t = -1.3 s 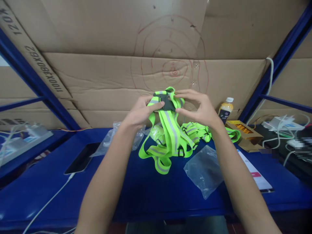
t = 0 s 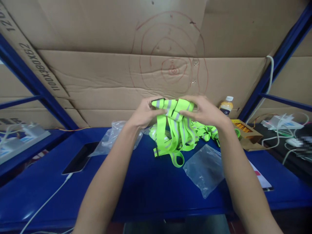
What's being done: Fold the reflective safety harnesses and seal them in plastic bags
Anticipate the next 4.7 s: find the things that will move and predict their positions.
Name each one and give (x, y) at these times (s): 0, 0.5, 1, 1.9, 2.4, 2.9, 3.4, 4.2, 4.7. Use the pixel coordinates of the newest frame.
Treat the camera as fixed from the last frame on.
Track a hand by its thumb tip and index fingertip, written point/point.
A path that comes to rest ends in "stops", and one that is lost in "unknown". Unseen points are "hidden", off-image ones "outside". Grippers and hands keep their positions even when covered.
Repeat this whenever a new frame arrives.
neon green reflective harness: (172, 125) (173, 129) (171, 129) (173, 121) (172, 117) (176, 112) (170, 111) (174, 110) (162, 109)
left hand: (171, 114)/(168, 105) (174, 99)/(173, 111) (162, 91)/(159, 109) unknown
right hand: (179, 114)/(176, 106) (177, 116)/(178, 118) (175, 117)/(175, 118) (173, 111)/(174, 107) (170, 118)/(169, 100) (175, 111)/(173, 105) (174, 106)/(166, 99) (176, 114)/(174, 107) (170, 111)/(161, 105)

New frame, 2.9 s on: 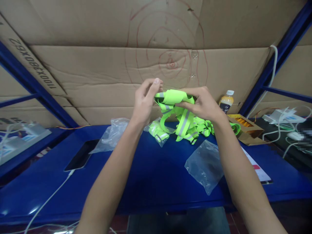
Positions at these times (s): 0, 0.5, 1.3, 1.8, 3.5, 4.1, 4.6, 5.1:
neon green reflective harness: (174, 107) (168, 106) (172, 105) (159, 105) (161, 101) (190, 87) (180, 93) (181, 92)
clear plastic zip bag: (120, 129) (120, 129) (120, 129) (120, 129) (120, 129) (120, 129) (136, 117) (151, 96)
left hand: (161, 77)/(165, 84) (160, 83)/(170, 100) (176, 108)/(170, 102) (159, 91)/(158, 92) (153, 92)/(156, 97) unknown
right hand: (172, 106)/(171, 100) (172, 101)/(163, 94) (174, 109)/(172, 102) (167, 106)/(158, 101) (157, 97)/(160, 96) (189, 82)/(190, 82) (178, 89)/(181, 86) (177, 91)/(181, 87)

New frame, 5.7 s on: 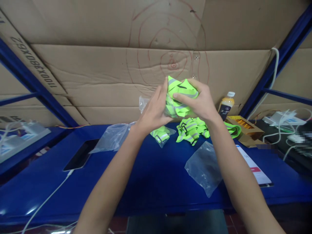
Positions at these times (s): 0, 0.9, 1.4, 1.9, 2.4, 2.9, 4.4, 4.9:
neon green reflective harness: (179, 97) (174, 100) (176, 92) (171, 103) (172, 98) (170, 105) (170, 112) (162, 113)
clear plastic zip bag: (151, 105) (148, 110) (172, 106) (161, 109) (161, 109) (162, 114) (165, 115) (155, 115)
left hand: (185, 121)/(173, 79) (184, 118)/(168, 75) (182, 116)/(168, 85) (182, 122)/(173, 96) (173, 122)/(169, 85) (179, 119)/(172, 104) (175, 119)/(172, 108) (174, 115)/(169, 107)
right hand: (172, 96)/(179, 91) (169, 106)/(168, 94) (171, 98)/(176, 85) (165, 109)/(177, 109) (169, 103)/(173, 97) (167, 113)/(174, 110) (172, 113)/(170, 112) (161, 122)/(166, 117)

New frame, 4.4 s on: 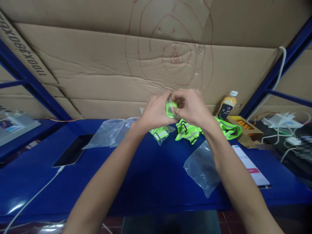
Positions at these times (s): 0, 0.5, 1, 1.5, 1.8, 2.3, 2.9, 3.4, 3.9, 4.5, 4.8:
neon green reflective harness: (171, 109) (164, 109) (159, 116) (159, 111) (163, 114) (157, 117) (159, 114) (169, 109) (174, 117) (166, 118) (168, 116)
clear plastic zip bag: (170, 109) (163, 111) (158, 113) (159, 108) (164, 109) (159, 115) (160, 110) (170, 107) (173, 113) (166, 115) (168, 114)
left hand: (176, 117)/(174, 104) (176, 112)/(171, 103) (165, 95)/(164, 99) (162, 82)/(164, 91) (185, 104)/(171, 99) (176, 100)/(166, 103) (172, 84)/(164, 96) (173, 86)/(166, 92) (171, 87)/(171, 98) (166, 83)/(164, 101) (166, 80)/(165, 99)
right hand: (174, 109)/(172, 108) (162, 118)/(167, 114) (170, 106)/(174, 102) (160, 106)/(177, 107) (167, 112)/(183, 112) (168, 122)/(173, 124) (165, 115)/(175, 106) (183, 98)/(185, 96) (170, 101)/(173, 102) (168, 120)/(181, 120) (169, 113)/(173, 111)

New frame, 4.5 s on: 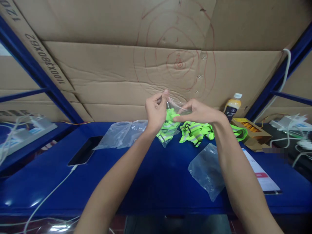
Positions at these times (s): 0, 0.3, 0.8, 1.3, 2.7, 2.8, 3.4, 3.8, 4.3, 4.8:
neon green reflective harness: (170, 121) (172, 119) (171, 118) (176, 153) (176, 111) (177, 111) (180, 116) (178, 116) stops
clear plastic zip bag: (171, 118) (172, 116) (171, 115) (177, 156) (175, 109) (176, 109) (179, 113) stops
left hand: (171, 88)/(168, 105) (170, 86)/(169, 103) (162, 83)/(167, 100) (157, 89)/(166, 103) (180, 94)/(175, 96) (177, 91)/(174, 95) (179, 93)/(178, 98) (177, 93)/(174, 99) stops
right hand: (172, 122)/(185, 122) (173, 115)/(177, 113) (170, 102)/(178, 99) (165, 131)/(178, 127) (177, 98)/(183, 95) (177, 95)/(183, 95) (174, 98)/(179, 100) (175, 101)/(178, 102) (177, 103)/(180, 103) (174, 101)/(180, 103)

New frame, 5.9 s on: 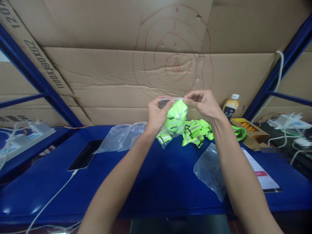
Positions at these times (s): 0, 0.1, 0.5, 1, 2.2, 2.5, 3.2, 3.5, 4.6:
neon green reflective harness: (176, 116) (177, 115) (176, 115) (178, 112) (154, 124) (156, 132) stops
clear plastic zip bag: (175, 114) (176, 113) (175, 113) (178, 110) (153, 123) (156, 131) stops
bagged green reflective harness: (164, 138) (164, 138) (164, 138) (164, 138) (168, 128) (171, 130) stops
neon green reflective harness: (196, 132) (196, 132) (196, 132) (196, 132) (196, 132) (196, 132) (190, 117) (169, 93) (187, 106)
left hand: (177, 99)/(174, 100) (177, 99)/(174, 100) (176, 99)/(172, 101) (169, 95)/(168, 99) (151, 111)/(147, 112) (153, 119)/(151, 118) (169, 107)/(169, 112) (175, 93)/(176, 97) (173, 100)/(173, 95)
right hand: (178, 102)/(183, 102) (178, 101)/(184, 101) (183, 99)/(186, 100) (186, 92)/(189, 96) (162, 135)/(168, 126) (176, 125)/(178, 118) (187, 115)/(188, 109) (171, 114)/(174, 105) (180, 104)/(181, 98)

